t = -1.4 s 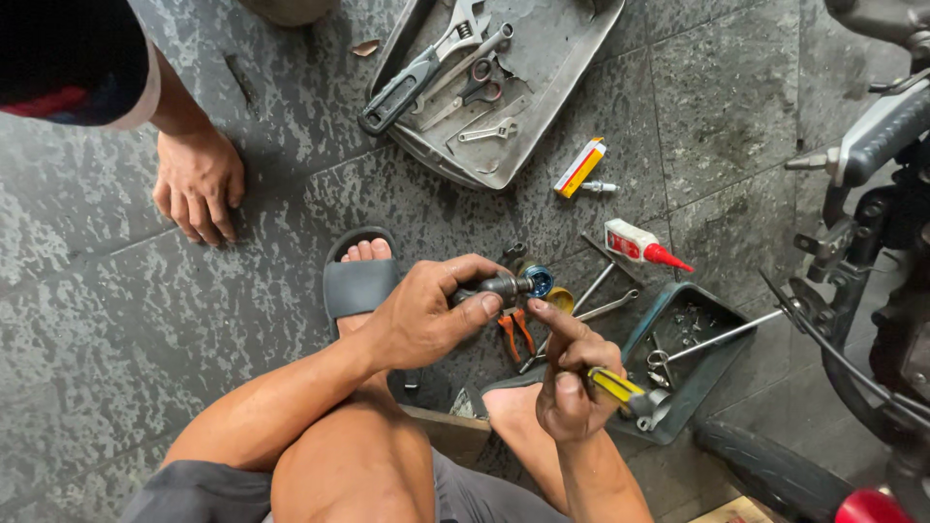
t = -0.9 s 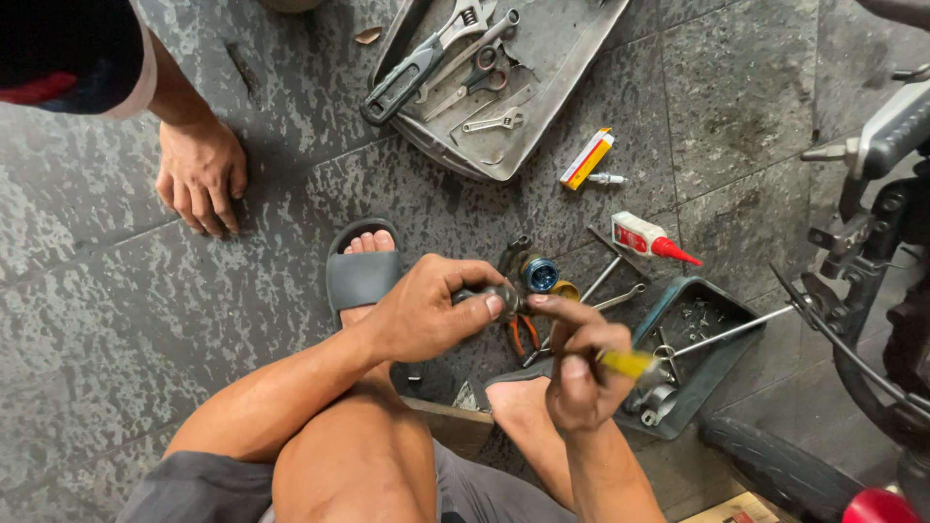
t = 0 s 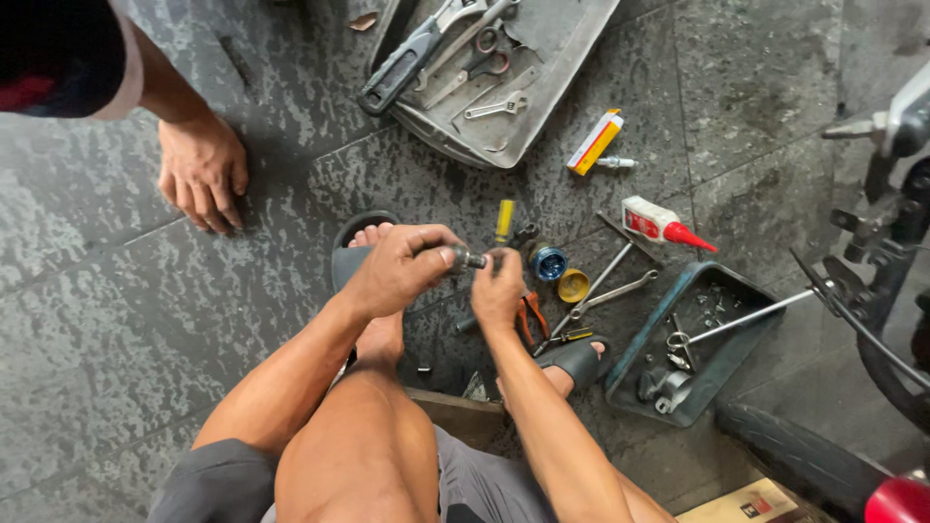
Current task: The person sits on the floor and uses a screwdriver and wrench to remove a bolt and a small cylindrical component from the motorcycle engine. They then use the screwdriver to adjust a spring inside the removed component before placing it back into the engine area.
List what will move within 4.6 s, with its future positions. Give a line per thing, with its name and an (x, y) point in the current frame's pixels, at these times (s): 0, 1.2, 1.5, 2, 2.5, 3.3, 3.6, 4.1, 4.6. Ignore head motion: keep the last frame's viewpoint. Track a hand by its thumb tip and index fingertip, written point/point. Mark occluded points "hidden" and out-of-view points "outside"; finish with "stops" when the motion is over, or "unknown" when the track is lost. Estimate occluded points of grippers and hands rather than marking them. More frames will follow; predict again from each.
dark cylindrical metal component: (459, 257) (466, 286) (466, 289) (468, 297) (463, 292) stops
long yellow-handled screwdriver: (501, 237) (634, 316) (633, 314) (635, 314) (632, 320) (633, 324) (626, 321) (625, 319) (624, 311)
left hand: (451, 260)/(459, 259) (475, 313)/(474, 293) (474, 316)/(472, 297) (472, 323)/(476, 301) (468, 320)/(474, 290) (470, 305)/(474, 278) (471, 303)/(475, 271) (468, 302)/(476, 272) (463, 308)/(473, 272)
right hand: (487, 256)/(493, 253) (542, 311)/(570, 299) (540, 310)/(568, 298) (542, 306)/(569, 298) (540, 314)/(570, 304) (545, 314)/(575, 306) (542, 309)/(571, 300) (541, 307)/(569, 299) (541, 297)/(566, 289)

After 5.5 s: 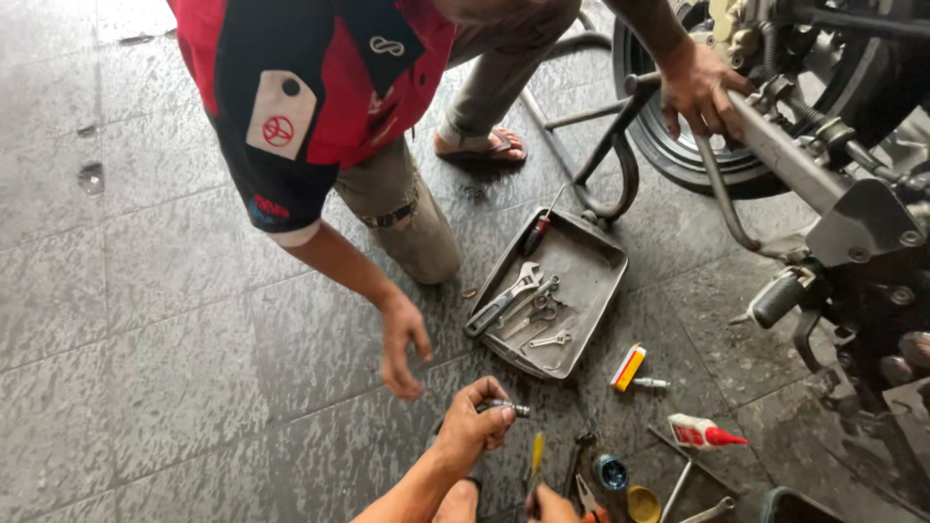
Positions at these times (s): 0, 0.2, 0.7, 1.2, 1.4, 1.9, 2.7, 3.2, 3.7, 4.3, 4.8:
dark cylindrical metal component: (501, 407) (501, 406) (509, 420) (519, 445) (516, 447) (515, 447) (517, 442) (505, 451) (515, 447) (521, 452) (523, 462)
long yellow-handled screwdriver: (535, 468) (512, 501) (520, 503) (654, 473) (617, 453) (619, 456) (620, 444) (539, 453) (571, 446) (557, 440) (636, 429)
left hand: (510, 409)/(502, 403) (503, 412)/(496, 410) (494, 414)/(503, 414) (510, 431)/(515, 436) (511, 433)/(518, 435) (523, 469)/(522, 445) (516, 462)/(515, 444) (518, 467)/(525, 448) (520, 464)/(524, 432) (532, 472)/(524, 443) (531, 485)/(525, 455)
right hand: (520, 495)/(524, 482) (512, 511)/(516, 497) outside (596, 470)/(618, 462) (570, 458)/(590, 448) (574, 463)/(592, 453) (598, 474)/(598, 467) (549, 481)/(546, 466) (559, 478)/(561, 466) (541, 458)/(541, 444) (636, 453)/(604, 460)

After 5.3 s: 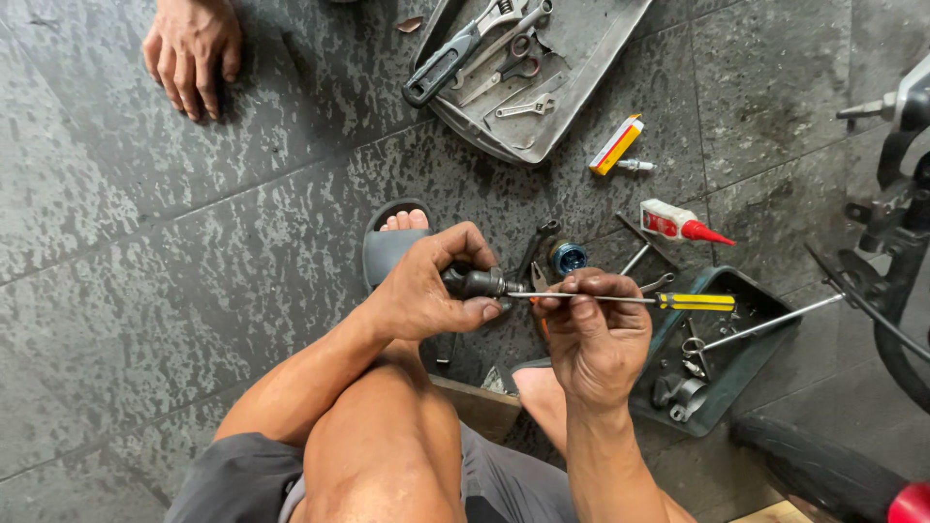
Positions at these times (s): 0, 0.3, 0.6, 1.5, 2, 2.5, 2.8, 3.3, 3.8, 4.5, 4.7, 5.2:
dark cylindrical metal component: (482, 283) (481, 287) (481, 286) (485, 274) (486, 272) (474, 265) (441, 252) (467, 240) (445, 235) (463, 256) (469, 262) (474, 279)
long yellow-handled screwdriver: (639, 299) (630, 303) (627, 301) (541, 249) (498, 241) (483, 241) (479, 260) (479, 260) (479, 260) (581, 240) (647, 252) (633, 316)
left hand: (493, 312)/(487, 270) (493, 316)/(488, 273) (491, 315)/(486, 275) (495, 303)/(490, 264) (494, 298)/(490, 263) (473, 285)/(461, 259) (447, 257)/(445, 252) (474, 260)/(480, 227) (457, 254)/(453, 228) (481, 270)/(477, 246) (483, 276)/(484, 251) (488, 288)/(486, 262)
right hand: (581, 301)/(589, 286) (570, 308)/(578, 291) (567, 304)/(577, 291) (507, 269)/(504, 264) (509, 277)/(508, 261) (493, 246)/(471, 246) (548, 273)/(539, 258) (590, 237)/(593, 227) (475, 296)/(486, 298) (540, 260)/(553, 249) (596, 267)/(610, 254) (540, 307)/(570, 295)

